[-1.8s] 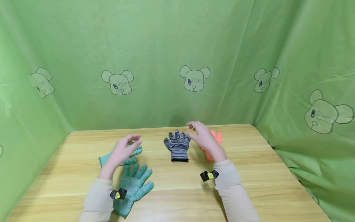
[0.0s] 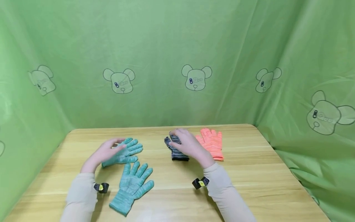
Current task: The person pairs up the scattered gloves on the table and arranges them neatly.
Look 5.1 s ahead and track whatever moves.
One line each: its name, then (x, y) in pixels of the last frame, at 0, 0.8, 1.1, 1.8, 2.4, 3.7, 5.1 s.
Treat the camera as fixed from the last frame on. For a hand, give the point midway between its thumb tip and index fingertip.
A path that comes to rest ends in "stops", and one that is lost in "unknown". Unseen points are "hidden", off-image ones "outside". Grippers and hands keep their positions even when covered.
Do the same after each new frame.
teal knit glove: (121, 154) (121, 154) (121, 154) (118, 154) (117, 153) (114, 152) (111, 152)
teal knit glove: (131, 186) (131, 186) (131, 186) (131, 186) (131, 186) (130, 186) (137, 179)
left hand: (135, 141) (132, 144) (132, 146) (130, 147) (127, 148) (121, 153) (120, 155)
right hand: (178, 138) (172, 144) (168, 148) (160, 156) (153, 167) (146, 188) (151, 176)

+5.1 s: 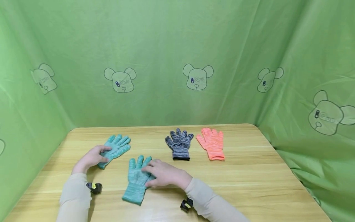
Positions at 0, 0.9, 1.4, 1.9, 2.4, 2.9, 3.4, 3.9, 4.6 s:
teal knit glove: (138, 179) (142, 174) (144, 172) (144, 169) (145, 167) (145, 163) (145, 158) (145, 155) (145, 153)
right hand: (153, 176) (155, 173) (156, 170) (157, 168) (157, 165) (158, 163) (158, 157) (158, 152) (159, 151)

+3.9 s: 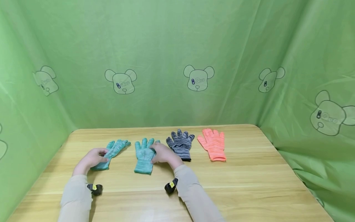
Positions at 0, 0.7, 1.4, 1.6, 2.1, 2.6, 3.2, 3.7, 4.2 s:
teal knit glove: (112, 152) (110, 151) (109, 148) (109, 148) (109, 147) (110, 146) (110, 145) (111, 144) (114, 142)
left hand: (119, 156) (118, 154) (117, 150) (118, 150) (118, 149) (118, 149) (119, 148) (120, 145) (122, 144)

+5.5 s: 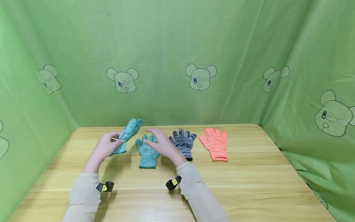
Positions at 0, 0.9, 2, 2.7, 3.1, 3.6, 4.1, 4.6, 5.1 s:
teal knit glove: (126, 136) (135, 136) (140, 140) (148, 138) (149, 138) (149, 139) (149, 139) (147, 141) (145, 142)
left hand: (133, 137) (141, 138) (150, 140) (153, 137) (153, 137) (150, 136) (150, 138) (146, 136) (145, 136)

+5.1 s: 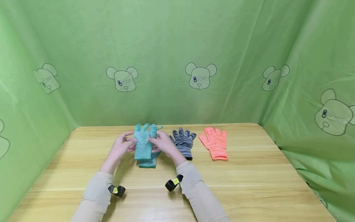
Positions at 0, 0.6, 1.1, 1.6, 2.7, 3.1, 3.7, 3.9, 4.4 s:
teal knit glove: (144, 141) (146, 146) (147, 148) stops
left hand: (144, 135) (147, 139) (149, 141) (149, 144) (150, 146) (149, 148) (149, 147) (148, 148) (147, 150)
right hand: (158, 138) (160, 142) (162, 144) (164, 146) (167, 146) (168, 148) stops

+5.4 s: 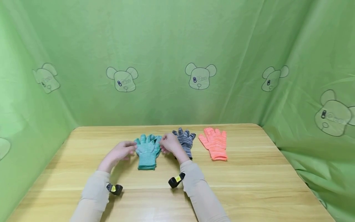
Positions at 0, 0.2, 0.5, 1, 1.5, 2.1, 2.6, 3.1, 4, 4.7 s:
left hand: (146, 145) (147, 143) (150, 138) (153, 133) (160, 133) (160, 136) (157, 134) (157, 133) (157, 135) (154, 133)
right hand: (169, 142) (169, 139) (168, 136) (167, 132) (166, 136) (168, 139) (168, 136) (166, 134) (162, 138) (164, 137)

